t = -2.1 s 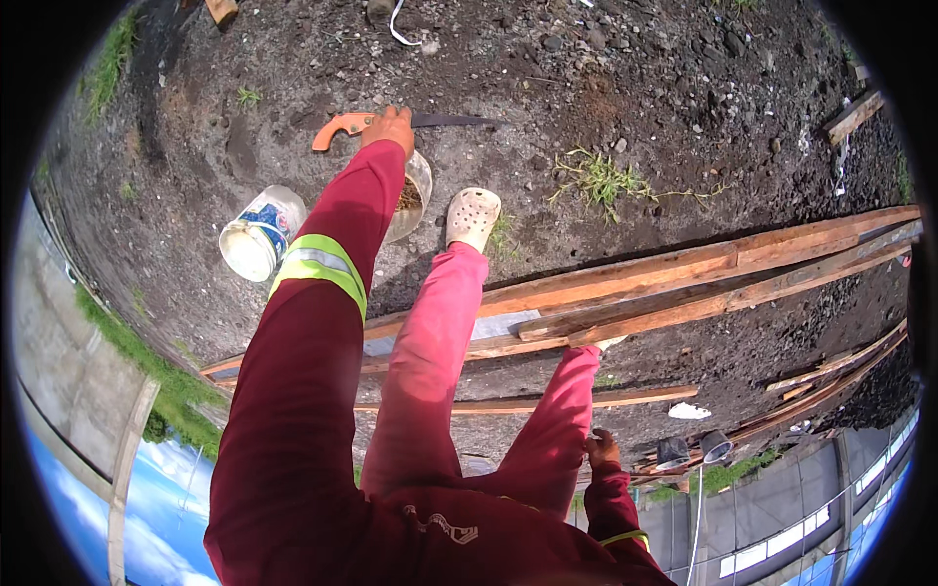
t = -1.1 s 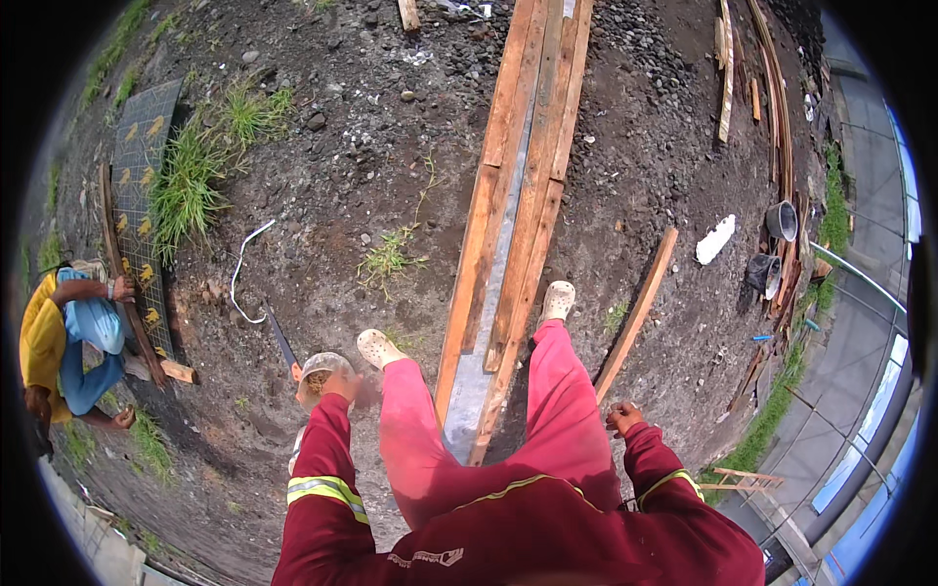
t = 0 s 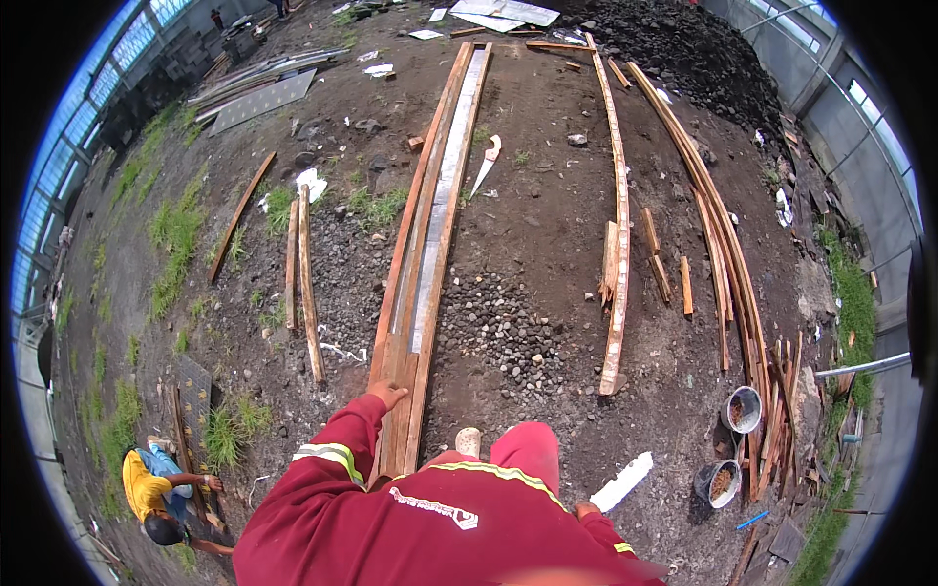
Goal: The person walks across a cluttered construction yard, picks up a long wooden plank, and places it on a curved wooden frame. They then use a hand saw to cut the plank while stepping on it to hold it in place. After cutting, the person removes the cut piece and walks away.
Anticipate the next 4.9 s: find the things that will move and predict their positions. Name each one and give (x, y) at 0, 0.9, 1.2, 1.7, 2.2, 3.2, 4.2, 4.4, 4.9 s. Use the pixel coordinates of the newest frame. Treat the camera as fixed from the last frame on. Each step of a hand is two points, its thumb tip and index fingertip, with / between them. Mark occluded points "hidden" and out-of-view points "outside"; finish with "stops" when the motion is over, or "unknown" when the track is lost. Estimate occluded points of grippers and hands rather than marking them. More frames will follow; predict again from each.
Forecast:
hand saw with orange-red handle: (485, 164) (485, 164) (485, 164) (494, 177) (511, 133) (408, 202) (330, 490) (345, 491) (402, 464)
left hand: (405, 394)/(395, 391) (438, 234)/(414, 240) (441, 193)/(421, 201) (516, 182)/(504, 194) (512, 189)/(506, 205) (634, 316)/(629, 320) (608, 442)/(613, 437) (600, 486)/(607, 480) outside
right hand: (569, 503)/(570, 504) (561, 148)/(563, 142) (538, 151)/(533, 146) (509, 150)/(502, 154) (545, 130)/(541, 128) (442, 181)/(447, 179) (347, 467)/(345, 447) (362, 477)/(360, 458) (412, 465)/(415, 449)

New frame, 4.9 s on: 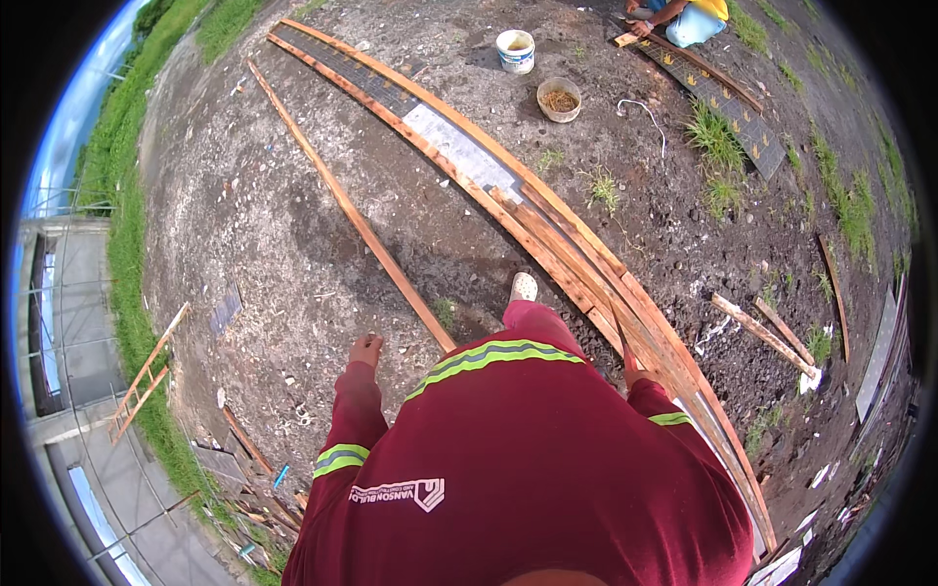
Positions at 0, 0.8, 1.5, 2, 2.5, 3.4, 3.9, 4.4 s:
hand saw with orange-red handle: (626, 349) (548, 373) (500, 352) (495, 356) (511, 346) (493, 353) (472, 366) (485, 363)
left hand: (383, 332)/(380, 336) (367, 168)/(365, 174) (434, 156)/(431, 157) (403, 176)/(398, 178) (393, 180)/(389, 183) (408, 169)/(405, 173) (445, 154)/(441, 158) (409, 193)/(408, 187)
right hand: (621, 361)/(627, 369) (529, 389)/(522, 406) (461, 369)/(462, 381) (461, 374)/(460, 391) (486, 362)/(487, 378) (469, 364)/(468, 380) (442, 372)/(437, 386) (446, 383)/(443, 398)

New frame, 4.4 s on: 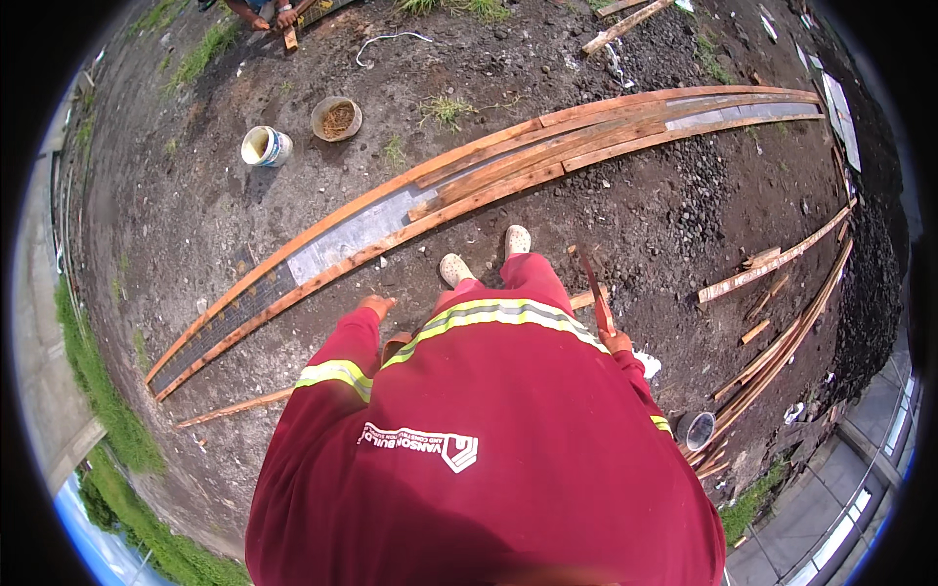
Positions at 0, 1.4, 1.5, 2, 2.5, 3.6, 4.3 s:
hand saw with orange-red handle: (594, 286) (514, 212) (516, 209) (517, 187) (513, 198) (518, 209) (554, 257)
long light wooden plank: (604, 133) (584, 154) (594, 153) (614, 142) (609, 146) (620, 156) (615, 159)
left hand: (397, 302)/(387, 301) (485, 212)/(470, 218) (490, 210)/(474, 220) (493, 184)/(477, 196) (484, 194)/(469, 196) (500, 237)/(471, 221) (498, 237)/(475, 229)
right hand: (597, 329)/(607, 336) (541, 271)/(548, 272) (542, 264)/(546, 266) (550, 241)/(552, 225) (544, 249)/(549, 235) (547, 256)/(553, 248) (590, 313)/(595, 297)

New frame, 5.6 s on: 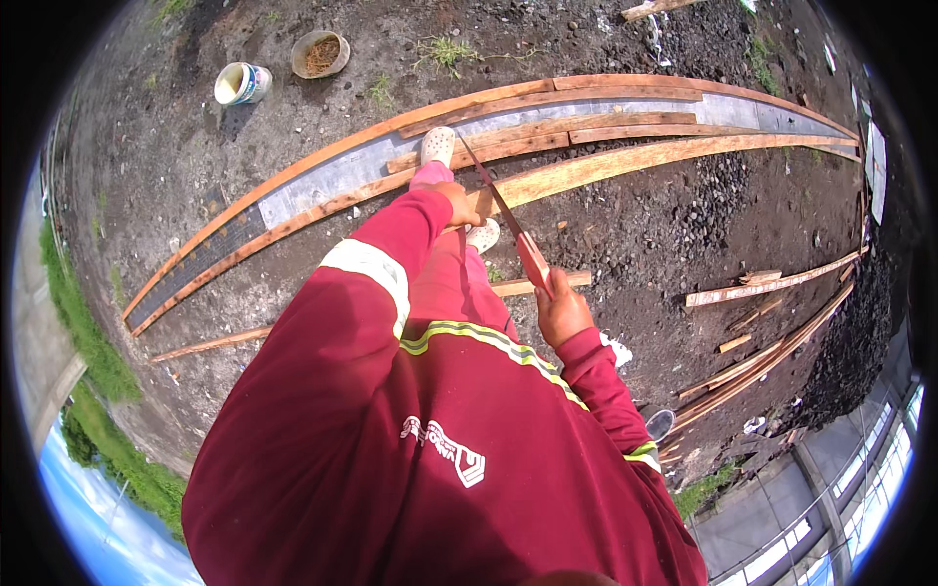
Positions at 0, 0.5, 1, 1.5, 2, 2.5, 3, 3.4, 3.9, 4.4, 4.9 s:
hand saw with orange-red handle: (510, 221) (514, 232) (516, 244) (527, 266) (529, 270) (528, 270) (527, 267) (492, 200) stops
right hand: (540, 288)/(550, 273) (543, 302)/(555, 283) (544, 311)/(554, 292) (556, 339)/(565, 318) (555, 342)/(566, 319) (554, 340)/(565, 320) (555, 342)/(564, 320) (521, 265)/(531, 258) (518, 264)/(529, 251) stops

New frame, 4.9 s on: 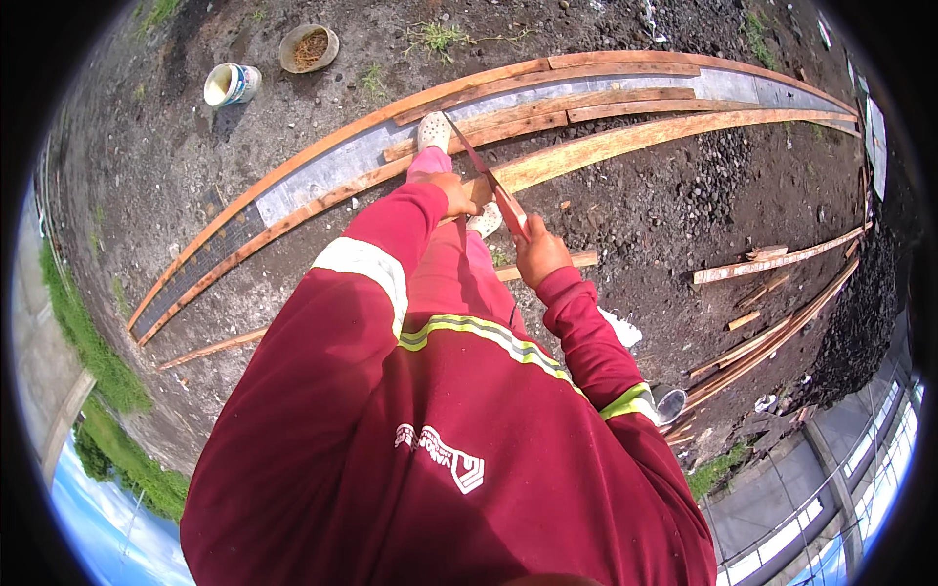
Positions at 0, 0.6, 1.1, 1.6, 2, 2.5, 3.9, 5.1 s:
hand saw with orange-red handle: (488, 177) (524, 243) (522, 240) (516, 231) (480, 170) (481, 174) (532, 257) (541, 275)
right hand: (520, 239)/(532, 227) (555, 305)/(563, 287) (553, 304)/(563, 287) (546, 299)/(558, 284) (508, 221)/(519, 216) (511, 232)/(523, 224) (562, 324)/(573, 305) (572, 350)/(583, 327)

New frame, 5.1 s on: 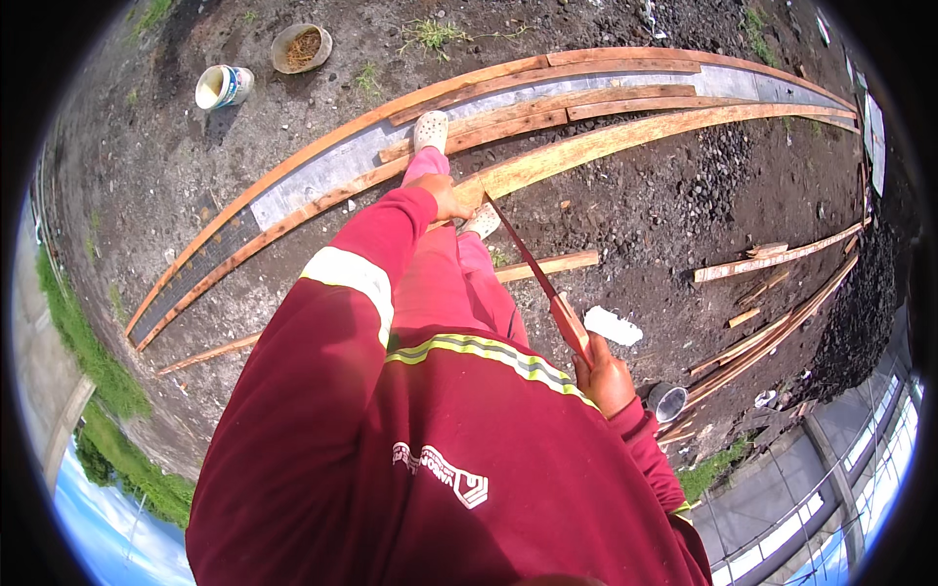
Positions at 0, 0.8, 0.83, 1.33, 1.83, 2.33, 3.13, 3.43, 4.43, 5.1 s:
hand saw with orange-red handle: (544, 281) (488, 187) (495, 198) (494, 194) (495, 198) (517, 230) (496, 189) (522, 239) (535, 214) (543, 262)
long light wooden plank: (623, 136) (620, 136) (618, 138) (615, 134) (607, 132) (607, 126) (616, 104) (598, 85) (643, 96) (643, 96)
short wooden offcut: hidden hidden hidden hidden hidden hidden (435, 158) (423, 137) (259, 242) (291, 235)
left hand: (469, 216)/(443, 186) (476, 216)/(448, 180) (475, 216)/(448, 181) (474, 208)/(446, 175) (470, 210)/(448, 179) (464, 196)/(450, 163) (448, 174)/(430, 149) (433, 148)/(423, 128) (275, 237)/(252, 240) (294, 210)/(287, 215)
right hand: (576, 357)/(587, 333) (525, 249)/(536, 242) (533, 267)/(543, 259) (530, 267)/(539, 259) (524, 264)/(534, 257) (550, 307)/(559, 291) (522, 259)/(531, 252) (542, 307)/(552, 297) (541, 272)/(553, 262) (549, 308)/(561, 297)

